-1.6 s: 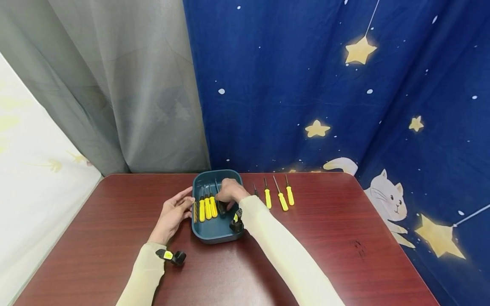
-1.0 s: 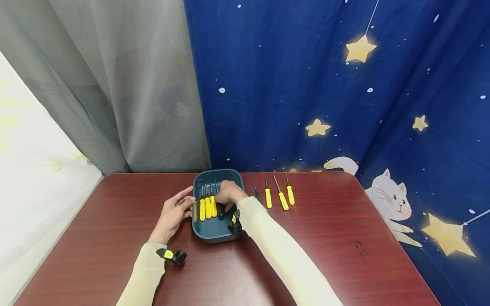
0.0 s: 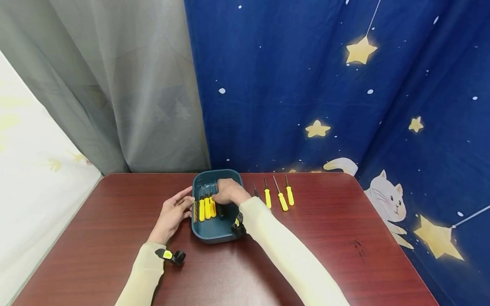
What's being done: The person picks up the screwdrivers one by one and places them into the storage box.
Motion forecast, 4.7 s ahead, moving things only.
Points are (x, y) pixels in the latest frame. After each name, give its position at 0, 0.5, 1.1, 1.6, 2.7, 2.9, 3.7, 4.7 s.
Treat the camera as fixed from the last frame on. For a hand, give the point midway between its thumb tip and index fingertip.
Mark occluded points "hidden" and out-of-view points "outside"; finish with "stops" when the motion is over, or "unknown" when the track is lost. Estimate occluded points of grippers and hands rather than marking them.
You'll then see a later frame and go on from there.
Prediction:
right hand: (211, 195) (207, 192) (210, 190) (218, 187) (249, 180) (254, 180) (273, 177) (283, 188)

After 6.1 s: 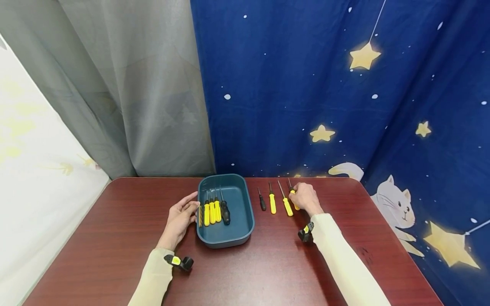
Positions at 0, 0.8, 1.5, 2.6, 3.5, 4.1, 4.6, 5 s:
short yellow-handled screwdriver: (293, 195) (288, 192) (279, 189) (264, 188) (248, 188) (239, 189) (235, 191) (233, 195)
right hand: (289, 195) (283, 190) (274, 187) (257, 186) (242, 185) (233, 187) (228, 193) (226, 196)

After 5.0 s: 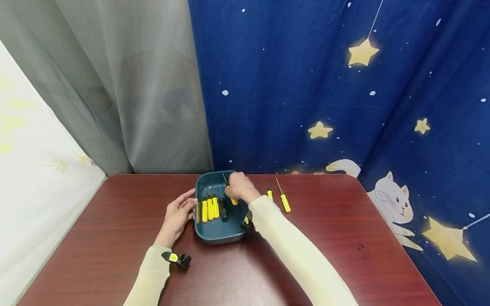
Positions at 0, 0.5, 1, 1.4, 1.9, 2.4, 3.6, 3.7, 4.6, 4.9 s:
short yellow-handled screwdriver: (230, 192) (229, 197) (228, 201) stops
right hand: (224, 193) (223, 197) (223, 199) (223, 201) (221, 200) (217, 191) (222, 183) (224, 182) (246, 178) (254, 178)

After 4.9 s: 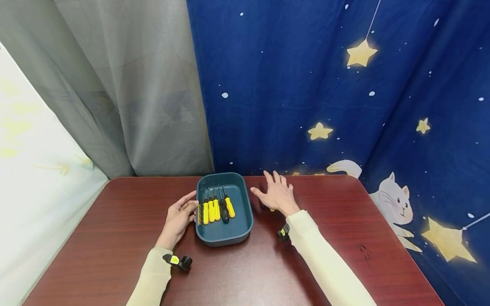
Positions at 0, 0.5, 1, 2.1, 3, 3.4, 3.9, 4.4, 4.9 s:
long yellow-handled screwdriver: (284, 198) (284, 198) (284, 198) (284, 197) (279, 195) (276, 194) (272, 191) (264, 190) (258, 189)
right hand: (255, 179) (266, 183) (276, 190) (281, 203) (275, 195) (272, 193) (266, 192) (259, 191) (253, 191)

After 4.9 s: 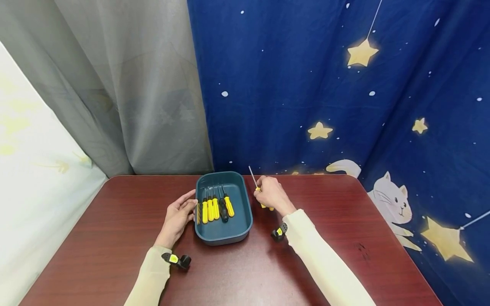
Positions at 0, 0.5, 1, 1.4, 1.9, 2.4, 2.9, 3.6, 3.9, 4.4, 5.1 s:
long yellow-handled screwdriver: (258, 189) (251, 188) (244, 189) (239, 191) (236, 195) (235, 196) (235, 199) hidden hidden hidden (234, 205)
right hand: (253, 190) (246, 188) (240, 190) (236, 194) (230, 200) (227, 201) (225, 201) (225, 203) (225, 204) (226, 203) (221, 192)

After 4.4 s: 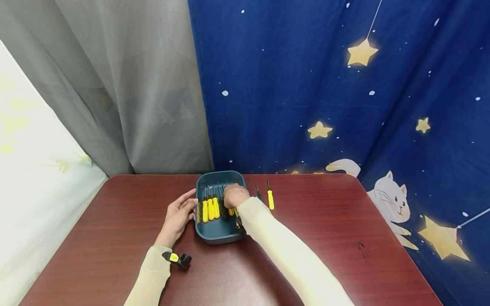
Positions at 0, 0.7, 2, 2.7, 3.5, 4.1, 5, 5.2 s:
small black-handled screwdriver: (260, 196) (260, 196) (260, 196) (260, 196) (258, 196) (258, 193) (257, 186) (255, 184)
right hand: (226, 203) (221, 191) (246, 178) (252, 193) (254, 198) (255, 198) (252, 189) (250, 186)

